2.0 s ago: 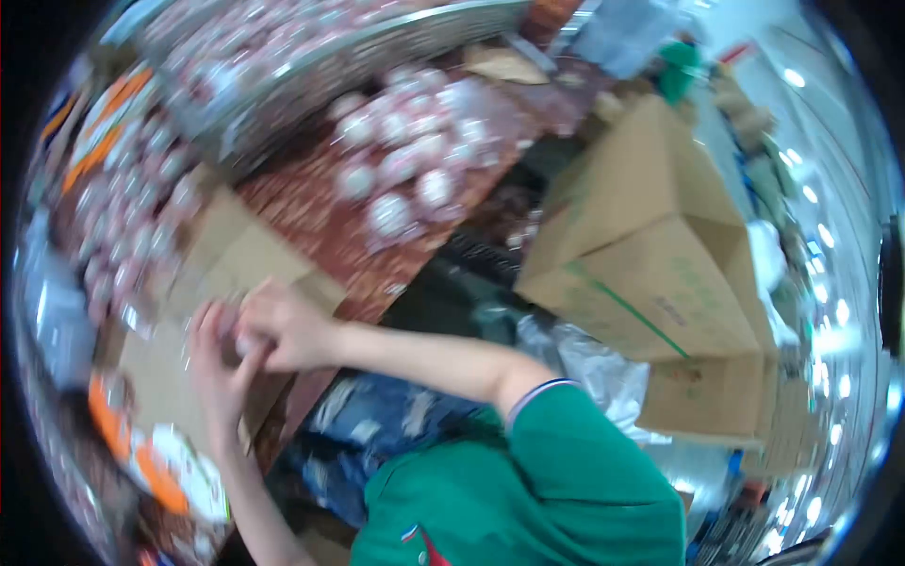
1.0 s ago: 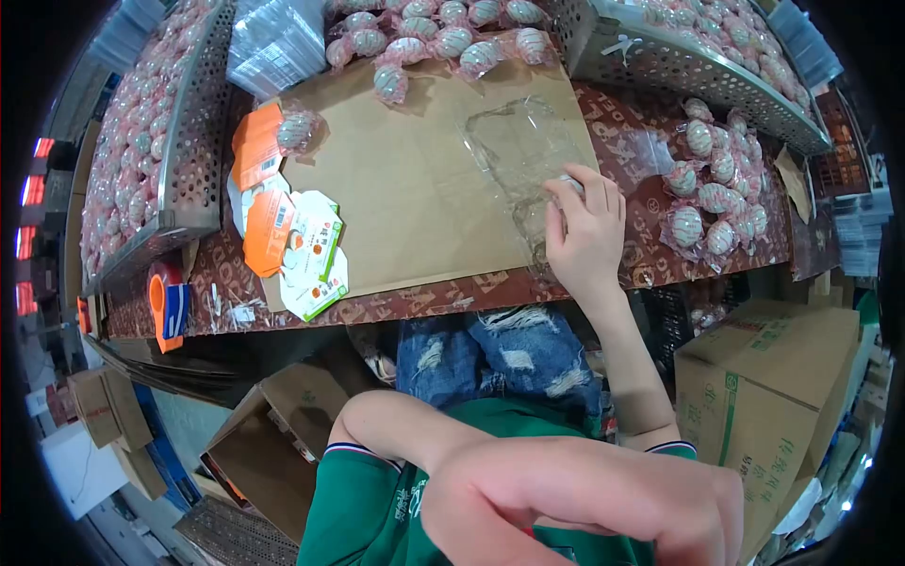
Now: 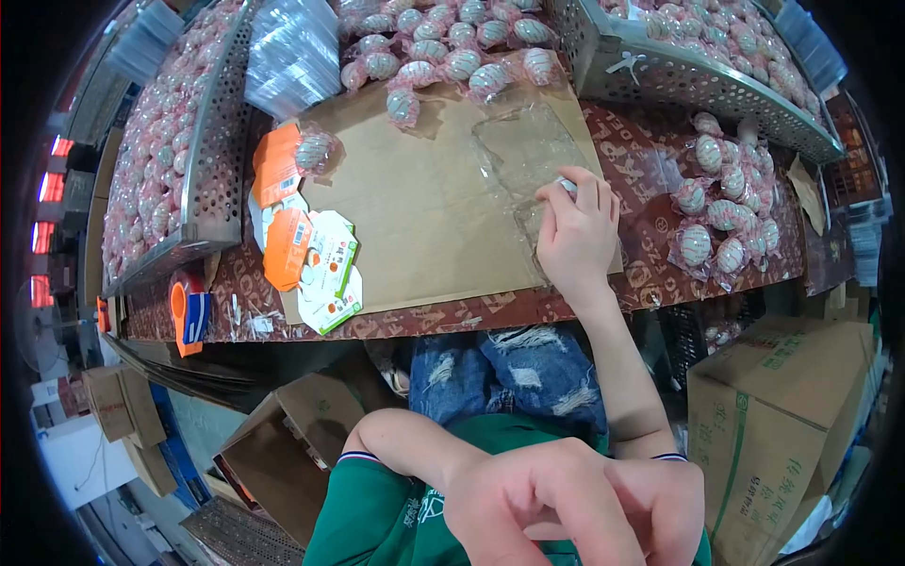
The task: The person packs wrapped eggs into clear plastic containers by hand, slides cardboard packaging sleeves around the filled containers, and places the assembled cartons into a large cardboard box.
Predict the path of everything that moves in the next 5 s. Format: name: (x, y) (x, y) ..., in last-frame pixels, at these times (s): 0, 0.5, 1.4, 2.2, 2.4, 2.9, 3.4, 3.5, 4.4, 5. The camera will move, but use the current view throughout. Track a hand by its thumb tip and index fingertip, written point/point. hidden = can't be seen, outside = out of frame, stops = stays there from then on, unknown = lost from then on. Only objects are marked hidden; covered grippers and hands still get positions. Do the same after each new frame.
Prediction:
clear plastic egg container: (534, 184) (532, 188) (523, 172) (522, 182) (519, 179) (507, 192) (492, 195) (489, 191) (496, 195) (495, 188)
wrapped egg: (563, 188) (558, 184) (549, 177) (542, 185) (541, 183) (539, 179) (532, 186) (530, 186) (519, 188) (514, 185)
wrapped egg: (403, 106) (403, 106) (438, 124) (481, 162) (491, 151) (501, 204) (484, 220) (482, 216) (479, 197) (485, 200)
left hand: outside outside (434, 144)/(429, 109) (485, 170)/(462, 142) (509, 159)/(487, 128) (521, 263)/(512, 228) (510, 280)/(517, 253) (511, 273)/(516, 252) (482, 208)/(482, 173) (481, 207)/(495, 178)
right hand: (551, 209)/(546, 198) (537, 196)/(542, 183) (521, 192)/(532, 179) (518, 186)/(545, 160) (509, 213)/(528, 172) (520, 193)/(514, 184) (515, 193)/(507, 190) (514, 194)/(505, 191) (496, 194)/(521, 175) (493, 197)/(515, 179)

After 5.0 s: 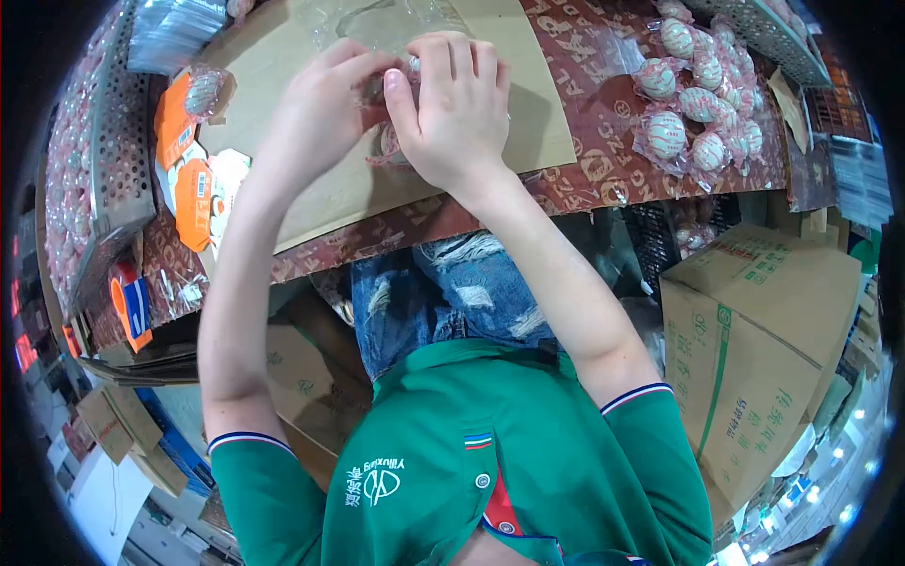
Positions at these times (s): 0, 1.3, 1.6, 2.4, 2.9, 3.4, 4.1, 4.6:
clear plastic egg container: (392, 74) (388, 100) (398, 81) (384, 130) (369, 115) (366, 120) (361, 97) (366, 89)
wrapped egg: hidden (411, 152) (425, 144) (419, 145) (401, 132) hidden hidden hidden
wrapped egg: (416, 65) hidden (420, 86) (399, 86) hidden hidden hidden hidden
wrapped egg: (375, 88) hidden hidden (338, 108) (344, 90) hidden hidden hidden
left hand: (379, 100)/(392, 62) (371, 144)/(387, 85) (374, 138)/(397, 86) (380, 197)/(347, 134) (361, 155)/(323, 111) (334, 126)/(330, 98) (364, 135)/(325, 114) (366, 135)/(322, 109)
right hand: (388, 84)/(416, 58) (395, 125)/(396, 89) (412, 81)/(457, 20) (419, 174)/(403, 106) (383, 170)/(362, 82) (402, 166)/(309, 109) (316, 119)/(336, 69) (328, 132)/(343, 68)

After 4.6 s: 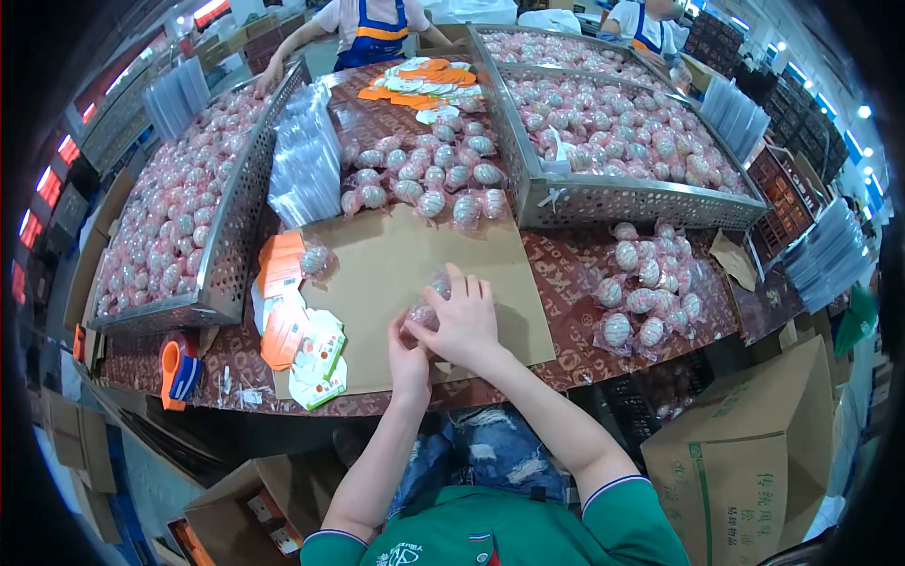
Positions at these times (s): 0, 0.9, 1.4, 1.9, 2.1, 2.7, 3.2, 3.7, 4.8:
clear plastic egg container: (436, 304) (486, 315) (445, 330) (439, 329) (444, 328) (498, 287) stops
orange and white cardboard sleeve: (301, 335) (301, 335) (301, 335) (301, 335) (301, 335) (362, 358) (344, 347) (392, 378) (422, 362)
orange and white cardboard sleeve: (317, 382) (317, 382) (317, 382) (317, 382) (317, 382) (314, 359) (311, 337) stops
left hand: (432, 332)/(405, 309) (422, 376)/(415, 339) (428, 341)/(430, 319) (425, 332)/(421, 319) (377, 327)/(379, 311) (370, 419)/(376, 390) (374, 384)/(368, 367) (391, 429)/(402, 404) (355, 368)/(397, 341)
right hand: (415, 324)/(428, 289) (507, 312)/(515, 305) (450, 334)/(448, 321) (437, 334)/(440, 318) (453, 312)/(460, 298) (474, 352)/(471, 351) (402, 382)/(399, 373) (429, 372)/(427, 365) (429, 368)/(417, 348)

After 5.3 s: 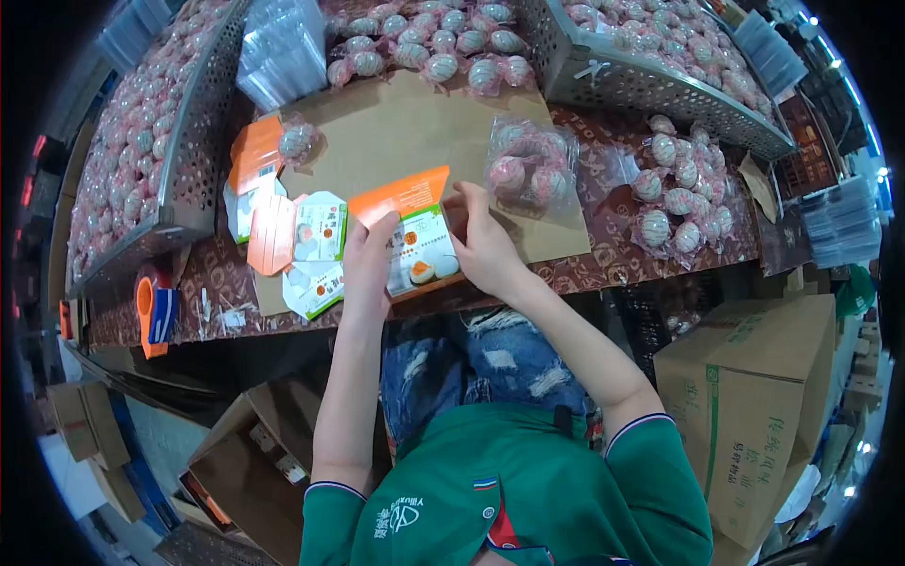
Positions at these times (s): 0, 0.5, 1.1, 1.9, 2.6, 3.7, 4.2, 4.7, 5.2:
clear plastic egg container: (530, 164) (499, 184) (499, 225) (492, 214) (474, 204) (343, 485) hidden hidden hidden
orange and white cardboard sleeve: (407, 235) (436, 202) (447, 219) (471, 185) (493, 195) (333, 488) hidden hidden hidden
left hand: (388, 211)/(388, 203) (409, 168)/(412, 169) (428, 174)/(430, 186) (422, 220)/(395, 193) (467, 227)/(433, 174) (336, 492)/(333, 486) (343, 454)/(335, 445) (181, 350)/(176, 337) (379, 261)/(393, 244)
right hand: (432, 231)/(455, 189) (515, 214)/(523, 143) (516, 207)/(524, 167) (515, 201)/(528, 191) (511, 193)/(512, 166) (394, 269)/(391, 267) (401, 306)/(394, 298) (621, 250)/(622, 240) (541, 271)/(541, 241)

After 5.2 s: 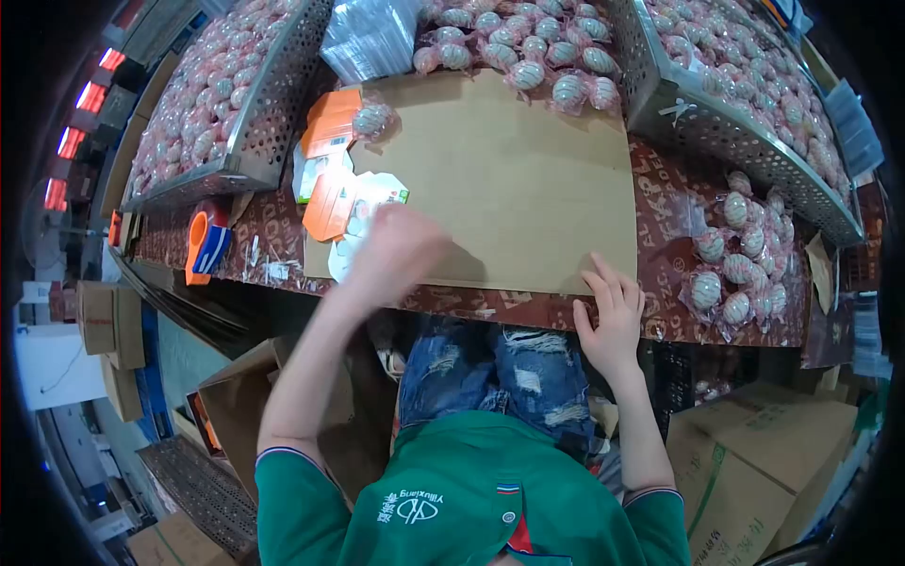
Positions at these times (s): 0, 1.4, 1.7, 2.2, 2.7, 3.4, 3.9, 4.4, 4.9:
clear plastic egg container: hidden (442, 19) (525, 196) (468, 170) (494, 159) (481, 158) (498, 170) (537, 160) (552, 182)
wrapped egg: (568, 92) (568, 92) (568, 92) (565, 91) (586, 172) (493, 205) (514, 213) (538, 223) hidden
wrapped egg: (602, 93) (602, 93) (602, 93) (602, 93) (602, 93) (602, 93) (598, 122) (528, 175) (536, 193)
left hand: (426, 255)/(442, 242) (427, 115)/(432, 102) (510, 272)/(521, 247) (458, 211)/(455, 167) (485, 189)/(486, 149) (494, 196)/(486, 161) (516, 200)/(499, 162) (538, 202)/(531, 137) (462, 162)/(471, 107)
right hand: (581, 305)/(589, 275) (583, 295)/(594, 280) (588, 294)/(597, 280) (551, 98)/(569, 75) (569, 173)/(587, 167) (488, 213)/(495, 175) (572, 114)/(590, 113) (513, 175)/(530, 151) (527, 199)/(545, 165)

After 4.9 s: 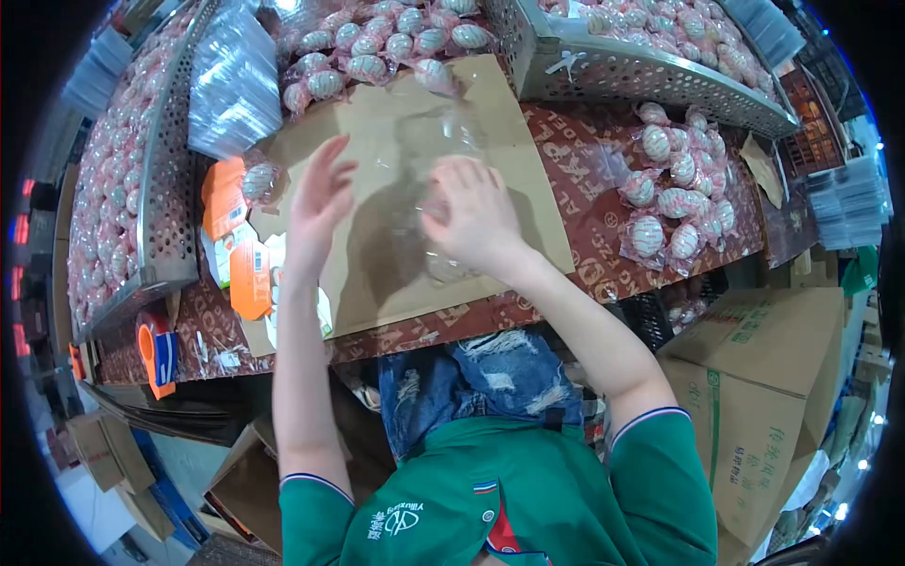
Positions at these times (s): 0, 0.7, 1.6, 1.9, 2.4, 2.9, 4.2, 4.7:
clear plastic egg container: (450, 187) (492, 185) (489, 185) (482, 206) (467, 208) (457, 200) (428, 262) (431, 265)
wrapped egg: (436, 205) (513, 206) (502, 204) (499, 208) hidden hidden hidden hidden
wrapped egg: hidden (377, 102) (468, 197) (461, 195) (426, 214) (424, 218) hidden hidden
left hand: (351, 201)/(342, 140) (385, 106)/(383, 80) (432, 204)/(454, 166) (449, 210)/(453, 190) (396, 223)/(394, 193) (421, 244)/(403, 202) (429, 295)/(373, 248) (423, 286)/(398, 242)
right hand: (429, 213)/(437, 172) (492, 219)/(505, 185) (480, 214)/(499, 177) (465, 221)/(484, 174) (450, 217)/(442, 198) (442, 216)/(432, 201) (449, 288)/(447, 235) (457, 303)/(442, 238)

